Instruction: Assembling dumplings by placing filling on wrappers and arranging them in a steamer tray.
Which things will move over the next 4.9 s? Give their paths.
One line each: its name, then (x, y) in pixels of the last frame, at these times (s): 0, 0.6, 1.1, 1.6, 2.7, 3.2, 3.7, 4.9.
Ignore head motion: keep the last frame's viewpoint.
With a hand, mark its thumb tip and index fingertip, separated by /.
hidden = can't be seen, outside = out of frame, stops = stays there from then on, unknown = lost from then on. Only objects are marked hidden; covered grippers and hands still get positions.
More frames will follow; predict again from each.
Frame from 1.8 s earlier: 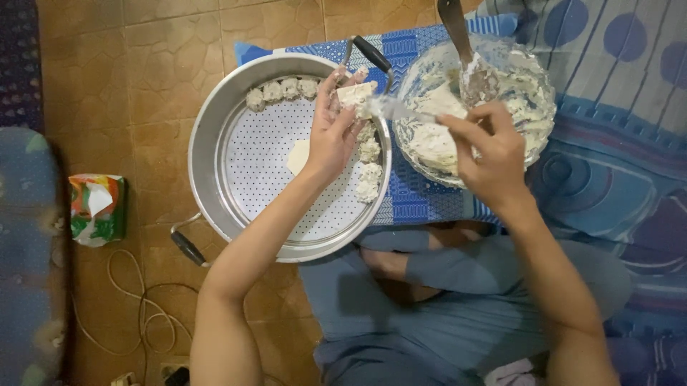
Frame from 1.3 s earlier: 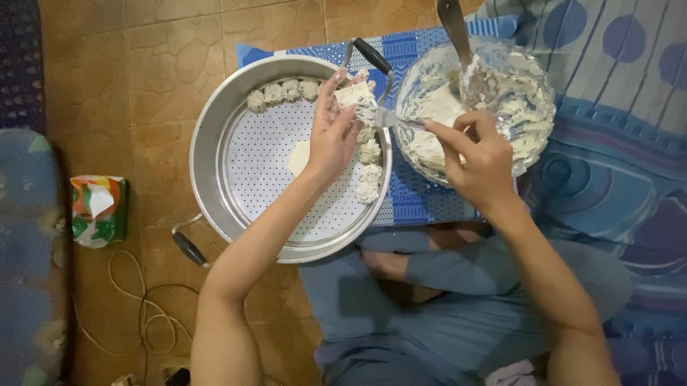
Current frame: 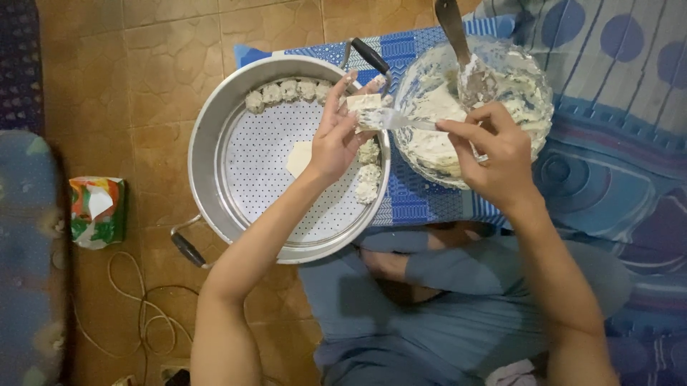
metal fork: (422, 125) (422, 120) (442, 109) (412, 127) (486, 127) (477, 130) (477, 128) (469, 117)
left hand: (358, 118)/(351, 73) (356, 111)/(368, 86) (348, 104)/(367, 84) (353, 104)/(372, 89) (355, 119)/(357, 81) (360, 120)/(361, 81) (360, 116)/(362, 82) (351, 107)/(362, 80)
right hand: (455, 134)/(442, 122) (456, 123)/(434, 118) (475, 112)/(456, 105) (440, 133)/(423, 127) (497, 124)/(511, 123) (483, 113)/(489, 119) (488, 115)/(493, 120) (470, 109)/(484, 118)

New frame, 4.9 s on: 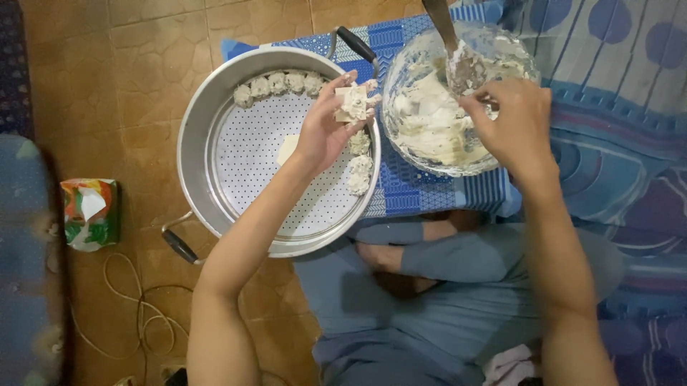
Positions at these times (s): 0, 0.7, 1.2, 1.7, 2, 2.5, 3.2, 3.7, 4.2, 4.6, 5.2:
metal fork: (459, 104) (428, 81) (420, 84) (419, 90) (414, 90) (413, 94) (412, 98) (422, 85) (425, 85) (427, 95) (414, 96)
left hand: (342, 98)/(352, 71) (342, 93)/(359, 75) (338, 89)/(355, 73) (338, 86)/(357, 73) (335, 84)/(359, 69) (338, 86)/(364, 71) (338, 95)/(347, 72) (338, 96)/(342, 66) (336, 96)/(340, 67) (331, 95)/(337, 65) (339, 97)/(342, 66)
right hand: (460, 95)/(474, 104) (452, 90)/(452, 81) (448, 97)/(439, 86) (439, 94)/(431, 85) (432, 94)/(424, 88) (432, 96)/(426, 87) (433, 105)/(427, 98) (448, 97)/(443, 85) (447, 101)/(445, 86) (457, 108)/(450, 97) (437, 111)/(430, 99)

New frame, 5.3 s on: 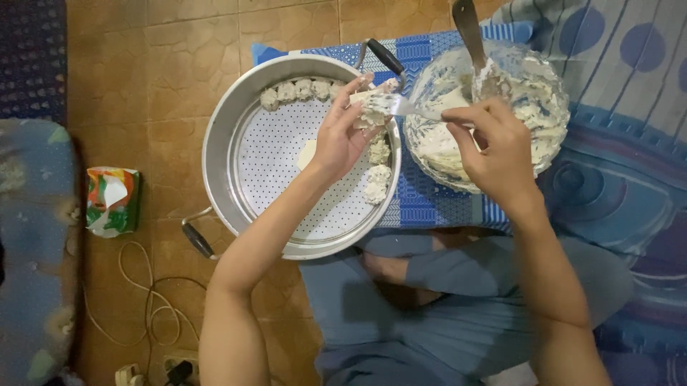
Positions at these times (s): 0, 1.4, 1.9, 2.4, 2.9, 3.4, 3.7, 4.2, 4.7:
left hand: (360, 106)/(365, 77) (361, 102)/(363, 77) (360, 106)/(363, 79) (361, 106)/(368, 79) (361, 102)/(370, 80) (347, 93)/(376, 82) (348, 94)/(376, 83) (357, 98)/(374, 84) (346, 93)/(358, 72)
right hand: (453, 127)/(446, 115) (448, 115)/(439, 109) (450, 115)/(438, 111) (447, 114)/(436, 111) (452, 115)/(442, 109) (442, 119)/(433, 117) (457, 112)/(447, 107) (456, 112)/(443, 109) (446, 120)/(439, 119)

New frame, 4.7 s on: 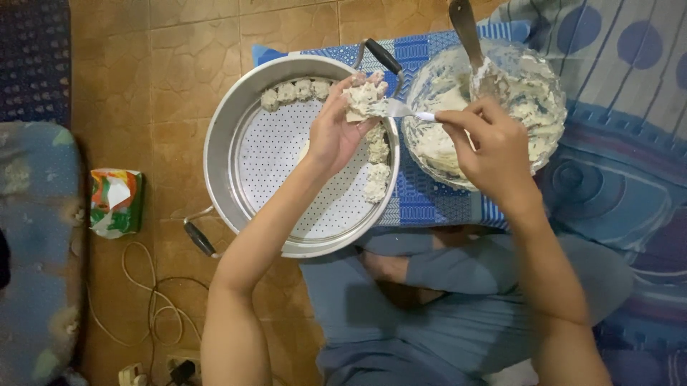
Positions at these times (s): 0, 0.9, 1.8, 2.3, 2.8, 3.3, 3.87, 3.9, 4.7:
metal fork: (424, 116) (418, 119) (425, 109) (417, 118) (456, 95) (494, 128) (465, 125) (465, 125) (483, 109)
left hand: (346, 93)/(358, 72) (347, 97)/(350, 68) (336, 94)/(338, 70) (325, 88)/(345, 69) (341, 93)/(345, 74) (342, 90)/(358, 78) (354, 101)/(361, 83) (354, 101)/(361, 82) (354, 107)/(360, 84)
right hand: (445, 118)/(438, 117) (441, 127)/(434, 116) (447, 120)/(442, 108) (441, 126)/(433, 116) (480, 106)/(474, 96) (506, 123)/(511, 124) (479, 113)/(486, 119) (477, 114)/(484, 120) (503, 106)/(509, 101)

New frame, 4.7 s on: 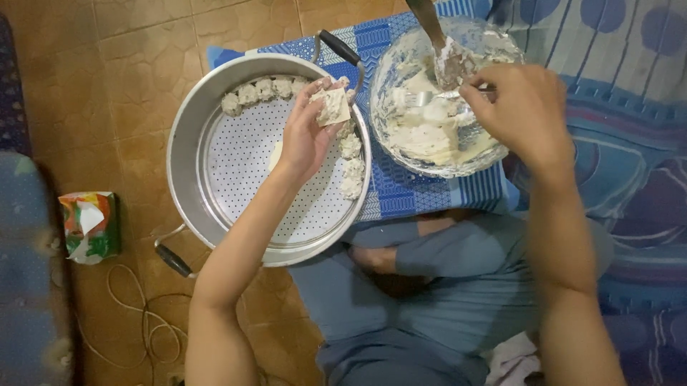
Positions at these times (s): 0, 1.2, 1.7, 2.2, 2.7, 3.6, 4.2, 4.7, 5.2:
metal fork: (451, 94) (444, 100) (391, 97) (385, 101) (382, 104) (401, 81) (398, 90) (392, 87) (381, 95)
left hand: (321, 105)/(324, 80) (318, 98)/(327, 80) (307, 90)/(327, 74) (328, 98)/(325, 75) (333, 102)/(330, 81) (320, 95)/(316, 73) stops
right hand: (469, 89)/(476, 83) (459, 97)/(461, 95) (408, 101)/(396, 94) (412, 103)/(396, 96) (410, 104)/(395, 102) (433, 84)/(412, 81) (427, 89)/(411, 88) (422, 88)/(403, 86) (412, 100)/(391, 94)

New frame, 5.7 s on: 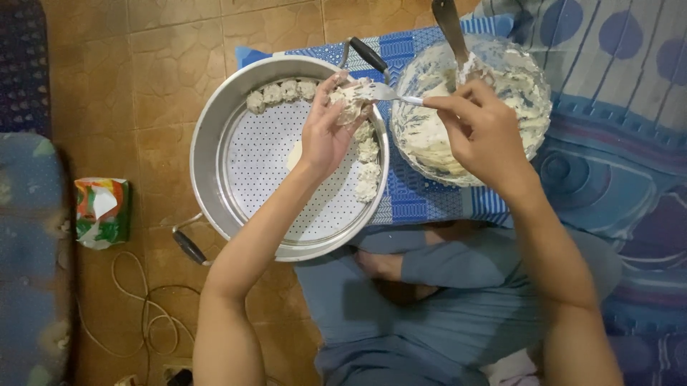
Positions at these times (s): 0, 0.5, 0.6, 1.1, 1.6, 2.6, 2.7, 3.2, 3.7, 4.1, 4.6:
metal fork: (412, 100) (403, 109) (404, 109) (401, 109) (393, 116) (416, 99) (410, 105) (410, 103) (408, 107) (407, 108) (413, 96)
right hand: (443, 104)/(425, 103) (431, 120)/(417, 110) (435, 121)/(419, 109) (432, 119)/(418, 109) (426, 125)/(410, 115) (446, 104)/(427, 101) (441, 108)/(424, 107) (438, 116)/(425, 106) (437, 117)/(422, 110) (436, 116)/(422, 111) (442, 109)/(430, 98)

